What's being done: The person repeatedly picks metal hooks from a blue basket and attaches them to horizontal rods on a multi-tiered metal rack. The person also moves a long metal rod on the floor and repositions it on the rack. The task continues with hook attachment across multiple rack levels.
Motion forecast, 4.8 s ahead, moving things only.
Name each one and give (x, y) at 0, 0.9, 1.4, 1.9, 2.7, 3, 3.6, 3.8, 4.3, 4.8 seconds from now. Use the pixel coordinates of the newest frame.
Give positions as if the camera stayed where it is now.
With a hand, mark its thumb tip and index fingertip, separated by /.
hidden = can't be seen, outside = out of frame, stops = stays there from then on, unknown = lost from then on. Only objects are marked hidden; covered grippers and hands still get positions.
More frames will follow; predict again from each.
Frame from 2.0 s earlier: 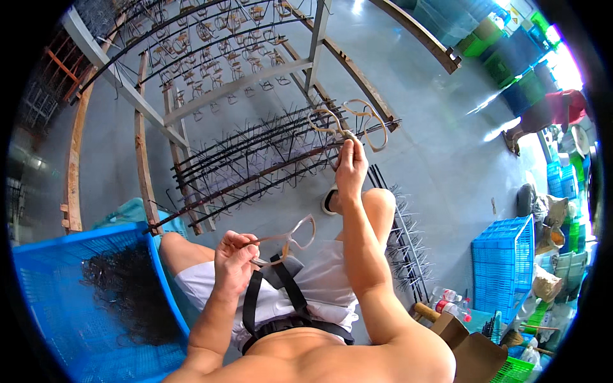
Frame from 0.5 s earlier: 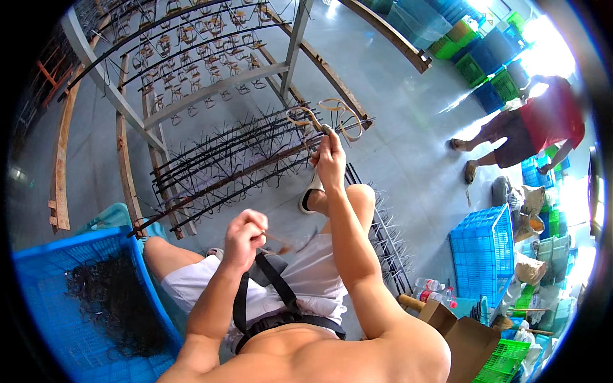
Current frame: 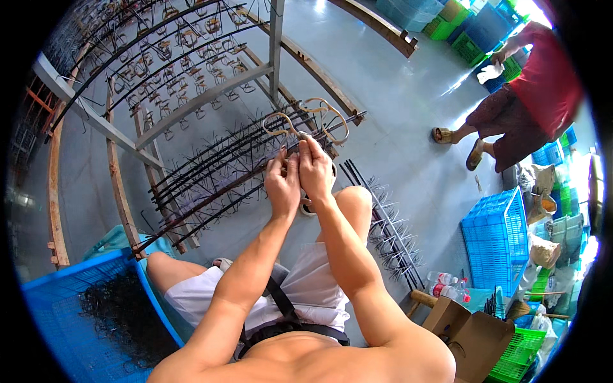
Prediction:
tan eyeglass frame: (286, 134) (299, 129) (289, 134) (291, 141) stops
tan eyeglass frame: hidden hidden hidden hidden (278, 231) (264, 156) (252, 160) stops
left hand: (291, 156)/(285, 150) (284, 148)/(288, 149) (281, 142)/(281, 146) (290, 145)/(292, 148) (230, 202)/(235, 205) (201, 222)/(178, 213) (185, 222)/(168, 221) stops
right hand: (303, 143)/(304, 138) (306, 144)/(305, 140) (297, 141)/(295, 139) (335, 180)/(338, 170) (301, 224)/(299, 217) (282, 169)/(280, 159) (267, 167)/(267, 161) (269, 169)/(271, 160) (269, 171)/(269, 160) (267, 171)/(266, 157)

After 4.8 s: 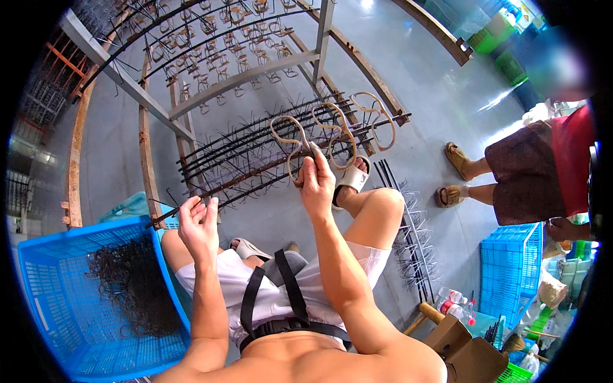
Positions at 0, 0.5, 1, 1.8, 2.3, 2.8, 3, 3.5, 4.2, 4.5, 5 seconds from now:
tan eyeglass frame: (294, 146) (298, 148) (287, 154) (295, 144) (298, 134) (305, 132) (306, 131) (299, 137) (294, 149) stops
tan eyeglass frame: hidden hidden hidden hidden hidden hidden hidden hidden (132, 269) (165, 260) (273, 173)
tan eyeglass frame: hidden hidden hidden hidden hidden hidden hidden hidden hidden (164, 282) (188, 265)
left hand: (213, 202)/(198, 199) (216, 204)/(201, 198) (218, 204)/(204, 198) (219, 200)/(204, 195) (174, 257)/(179, 251) (143, 238)/(146, 232) (145, 239)/(148, 232) (132, 248)/(132, 240) (120, 284)/(130, 286) (146, 265)/(162, 276) (167, 266)/(187, 253)
right hand: (306, 159)/(307, 145) (309, 158)/(310, 145) (297, 165)/(298, 151) (304, 154)/(306, 146) (293, 135)/(308, 147) (297, 133)/(311, 148) (298, 131)/(313, 144) (299, 153)/(323, 148) (177, 256)/(175, 243) (180, 235)/(169, 215) (290, 192)/(283, 189)

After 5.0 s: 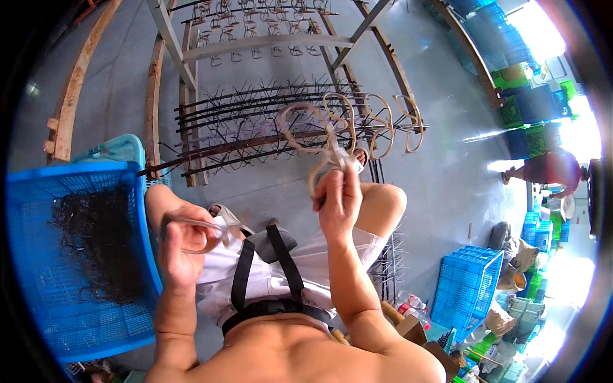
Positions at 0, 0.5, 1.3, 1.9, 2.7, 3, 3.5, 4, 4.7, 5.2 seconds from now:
tan eyeglass frame: (314, 146) (291, 133) (291, 128) (289, 129) (277, 134) (282, 133) (283, 132) (285, 127) stops
tan eyeglass frame: (201, 233) (217, 226) (225, 223) (228, 222) (228, 222) (233, 224) (234, 223) (226, 228) (242, 139) (234, 140)
left hand: (173, 231)/(201, 217) (205, 216)/(212, 202) (202, 223)/(208, 213) (208, 226)/(213, 214) (215, 225)/(219, 215) (215, 226)/(219, 216) (195, 222)/(208, 209) (186, 208)/(203, 200) (135, 234)/(134, 237) (129, 239)/(124, 242)
right hand: (328, 170)/(320, 165) (298, 156)/(304, 142) (300, 151)/(305, 137) (294, 151)/(303, 138) (288, 155)/(292, 139) (293, 152)/(300, 135) (292, 147)/(295, 135) (255, 229)/(249, 227) (253, 151)/(251, 143) (246, 153)/(249, 140)

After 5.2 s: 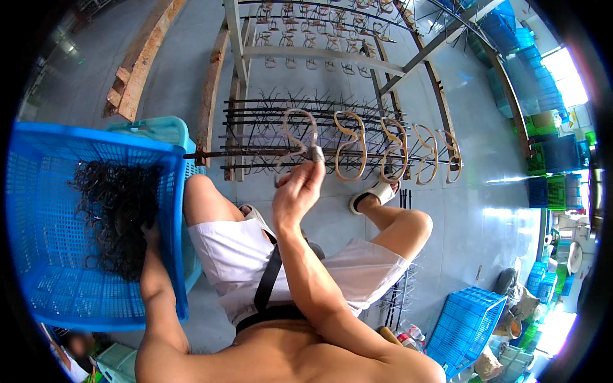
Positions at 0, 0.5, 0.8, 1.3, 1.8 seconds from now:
tan eyeglass frame: hidden hidden hidden (155, 186) (164, 203)
left hand: (152, 216)/(145, 218) (155, 210)/(150, 210) (142, 203)/(140, 204) (142, 201)/(147, 195) (135, 222)/(145, 214)
right hand: (308, 162)/(312, 150) (310, 160)/(309, 147) (293, 159)/(297, 146) (300, 158)/(305, 144) (302, 162)/(310, 149)

